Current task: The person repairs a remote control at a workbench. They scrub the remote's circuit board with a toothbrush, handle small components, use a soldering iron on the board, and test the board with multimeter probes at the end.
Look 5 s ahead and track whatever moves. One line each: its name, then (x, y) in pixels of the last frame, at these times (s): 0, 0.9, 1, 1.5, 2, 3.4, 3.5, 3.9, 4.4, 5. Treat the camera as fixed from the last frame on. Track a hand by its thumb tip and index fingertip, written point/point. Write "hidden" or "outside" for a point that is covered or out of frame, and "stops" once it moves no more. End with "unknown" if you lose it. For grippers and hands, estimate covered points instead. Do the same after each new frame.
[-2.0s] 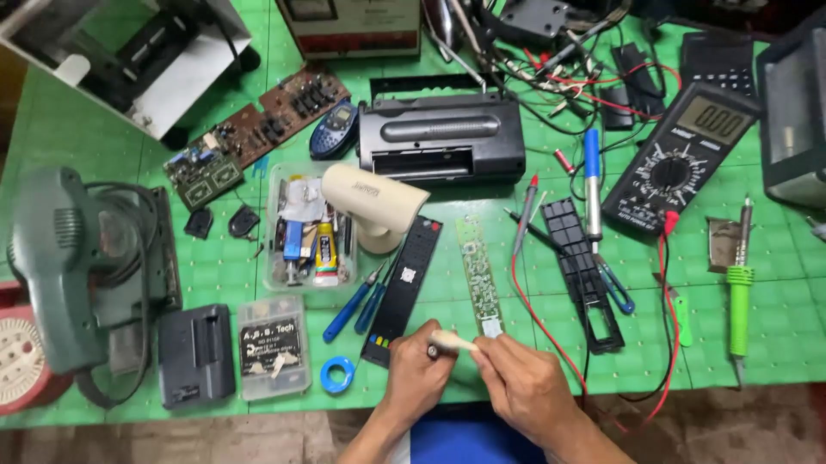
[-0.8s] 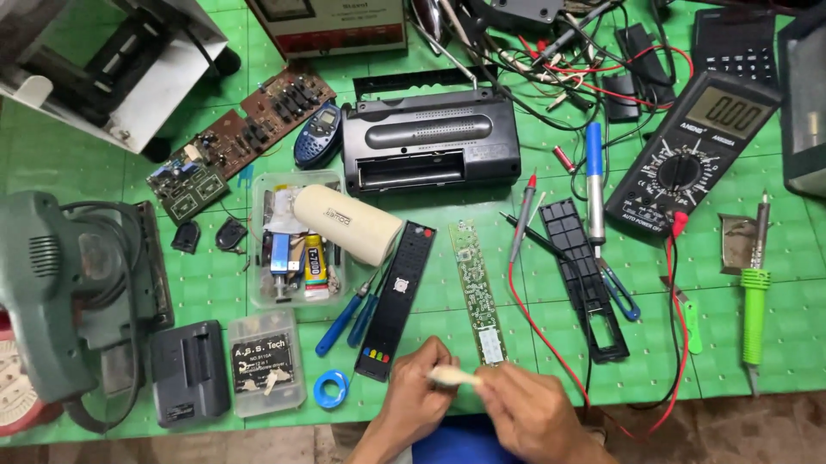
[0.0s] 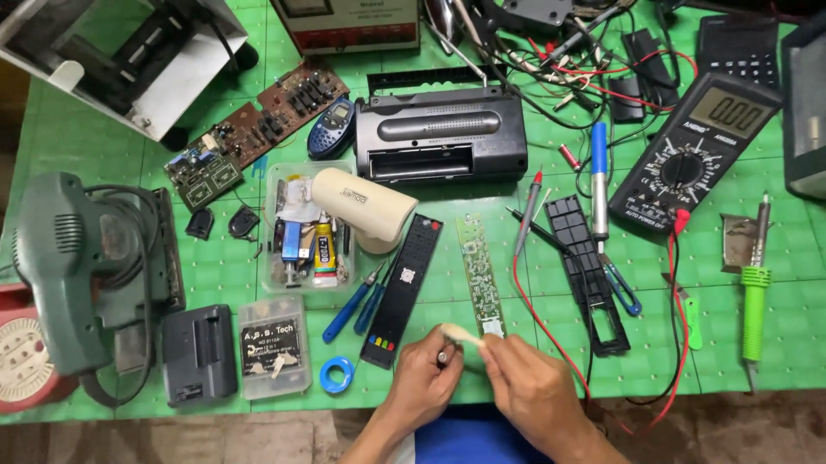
teal and white toothbrush: (478, 343) (578, 316) (616, 309) (673, 293) (629, 267) hidden hidden (647, 303) stops
small red battery: (443, 357) (436, 339) (431, 339) (447, 343) (444, 341) (449, 341) (448, 337) (468, 327) (471, 319) (481, 314)
left hand: (457, 349)/(446, 361) (439, 345)/(445, 342) (440, 339)/(446, 344) (456, 348)/(466, 331) (453, 347)/(461, 330) (459, 346)/(461, 321) (458, 345)/(459, 321) (473, 325)/(475, 303) (482, 324)/(483, 297) (474, 327)/(485, 307)
right hand: (483, 350)/(482, 340) (582, 332)/(567, 310) (617, 325)/(604, 306) (667, 296)/(672, 282) (626, 270)/(642, 257) (525, 171)/(521, 128) (552, 189)/(549, 157) (570, 336)/(566, 321) (521, 336)/(511, 325) (479, 322)/(482, 326)

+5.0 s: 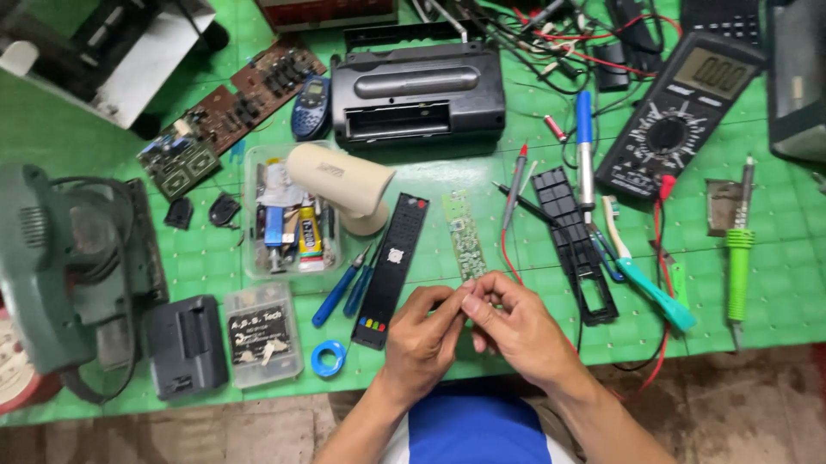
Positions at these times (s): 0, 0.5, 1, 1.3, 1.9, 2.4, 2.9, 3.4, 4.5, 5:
small red battery: (467, 290) (458, 311) (450, 313) (419, 284) (429, 281) (431, 283) (439, 279) (451, 289) (461, 282) (454, 288)
red and grey multimeter probe: (514, 186) (514, 186) (518, 173) (539, 174) (442, 312) (434, 327) (423, 297) (425, 290) (431, 328) (429, 333)
black multimeter probe: (529, 206) (529, 206) (529, 206) (529, 206) (529, 206) (526, 217) (538, 261) (478, 303) (490, 319) (472, 317)
left hand: (460, 303)/(470, 282) (461, 311)/(470, 286) (455, 313)/(458, 287) (431, 287)/(443, 276) (425, 278)/(445, 267) (430, 281)/(441, 268) (451, 283)/(451, 261) (451, 295)/(457, 269) (437, 286)/(455, 255) (434, 279)/(461, 277)
right hand: (465, 299)/(469, 303) (553, 231)/(553, 224) (499, 194)/(525, 184) (528, 213)/(543, 184) (447, 341)/(451, 314) (528, 222)/(533, 206) (516, 264)/(513, 252) (451, 295)/(455, 280) (474, 296)/(485, 280) (463, 301)/(473, 284)

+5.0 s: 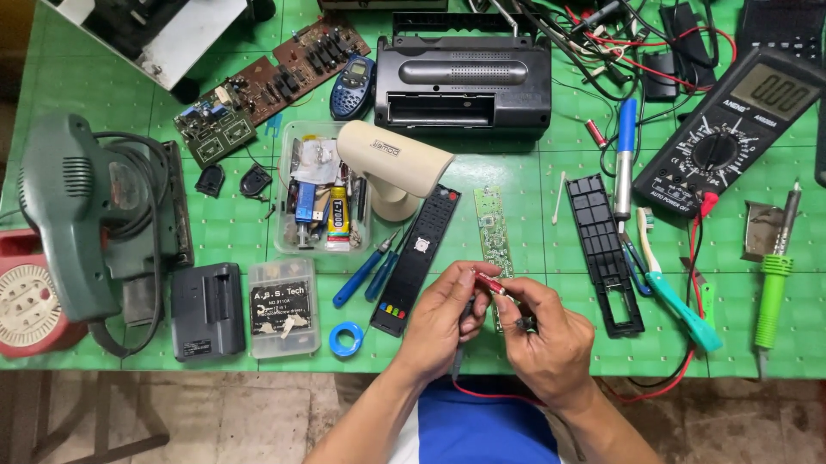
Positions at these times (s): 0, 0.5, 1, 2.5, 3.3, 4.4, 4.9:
black multimeter probe: (523, 313) (518, 313) (520, 313) (508, 309) (506, 312) hidden hidden
left hand: (470, 272)/(497, 274) (478, 276)/(483, 284) (466, 269)/(474, 281) (472, 273)/(498, 276) (468, 271)/(481, 289) (468, 273)/(476, 287) (468, 268)/(477, 282)
right hand: (499, 298)/(511, 282) (495, 303)/(504, 284) (486, 312)/(501, 283) (494, 294)/(492, 275) (482, 302)/(491, 280) (503, 310)/(497, 285) (511, 304)/(507, 281)

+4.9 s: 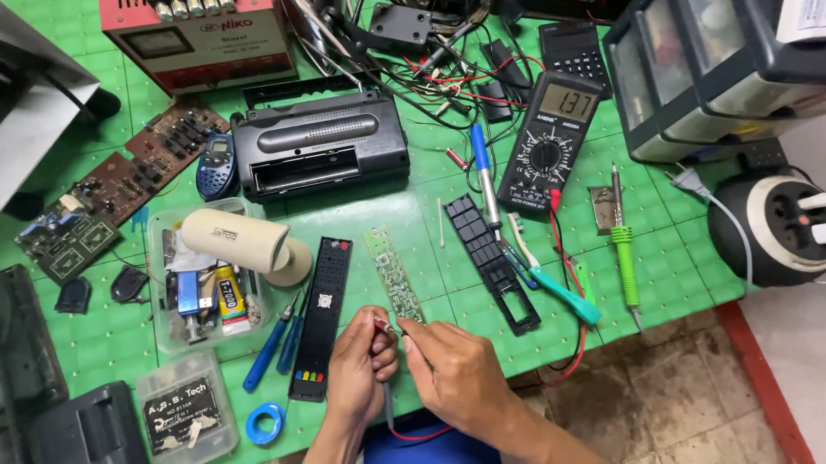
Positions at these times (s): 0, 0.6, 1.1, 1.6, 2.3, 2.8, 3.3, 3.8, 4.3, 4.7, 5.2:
small red battery: (385, 325) (384, 325) (385, 324) (431, 223) (445, 168) stops
red and grey multimeter probe: (387, 376) (386, 377) (383, 381) (375, 376) (380, 399) (463, 396) (627, 272) (608, 224) (558, 212) (566, 236) (568, 246)
black multimeter probe: hidden hidden (428, 339) (461, 239) (483, 209) (478, 400) (642, 294) (614, 234) (567, 216) (574, 230) (583, 246)
left hand: (371, 312)/(384, 323) (370, 312)/(382, 323) (367, 313)/(382, 325) (371, 334)/(389, 317) (369, 361)/(390, 339) (459, 376)/(474, 345) (477, 389)/(490, 373) (466, 379)/(476, 369) (462, 376)/(470, 365) (452, 387)/(459, 375) (430, 376)/(438, 367)
right hand: (407, 340)/(399, 319) (406, 341)/(398, 319) (403, 348)/(409, 302) (437, 229)/(445, 224) (480, 214)/(476, 203) (463, 405)/(455, 374) (627, 295)/(634, 283) (603, 239)/(619, 243) (560, 222)/(580, 220) (589, 244)/(579, 211) (616, 231)/(625, 207)

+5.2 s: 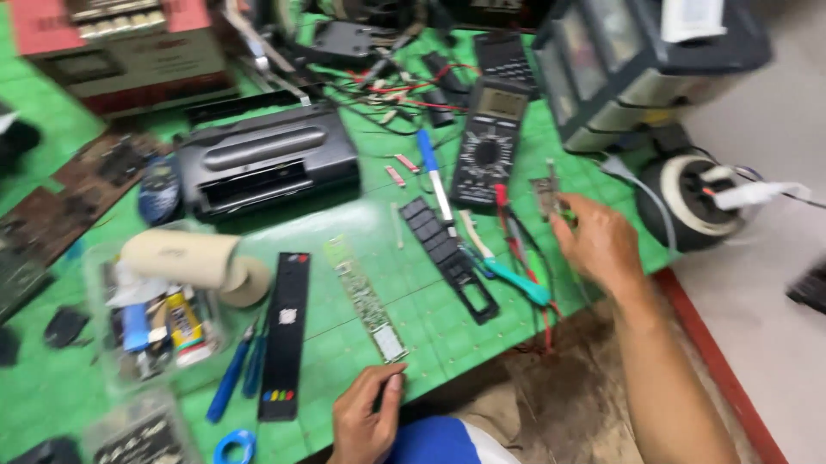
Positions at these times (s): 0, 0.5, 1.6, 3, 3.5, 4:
light grey power plug: (614, 166) (612, 165) (719, 202) stops
right hand: (555, 221)/(561, 198) (633, 187)/(624, 172) (752, 212)/(733, 215) (739, 196)/(738, 203) (746, 199)/(742, 206) (749, 205)/(716, 202)

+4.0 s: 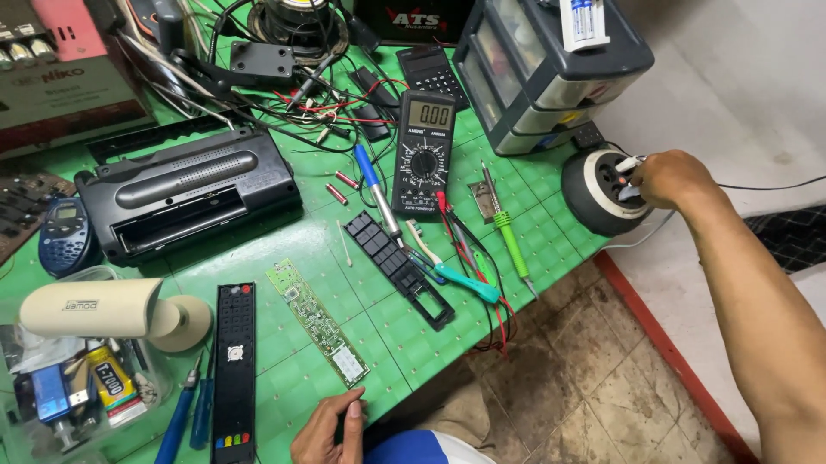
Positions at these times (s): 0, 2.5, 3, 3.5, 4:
left hand: (353, 400)/(364, 391) (311, 455)/(312, 436) (290, 443)/(290, 430) (291, 438)/(290, 427) (292, 430)/(289, 419)
right hand: (656, 188)/(631, 188) (575, 221)/(560, 232) unknown

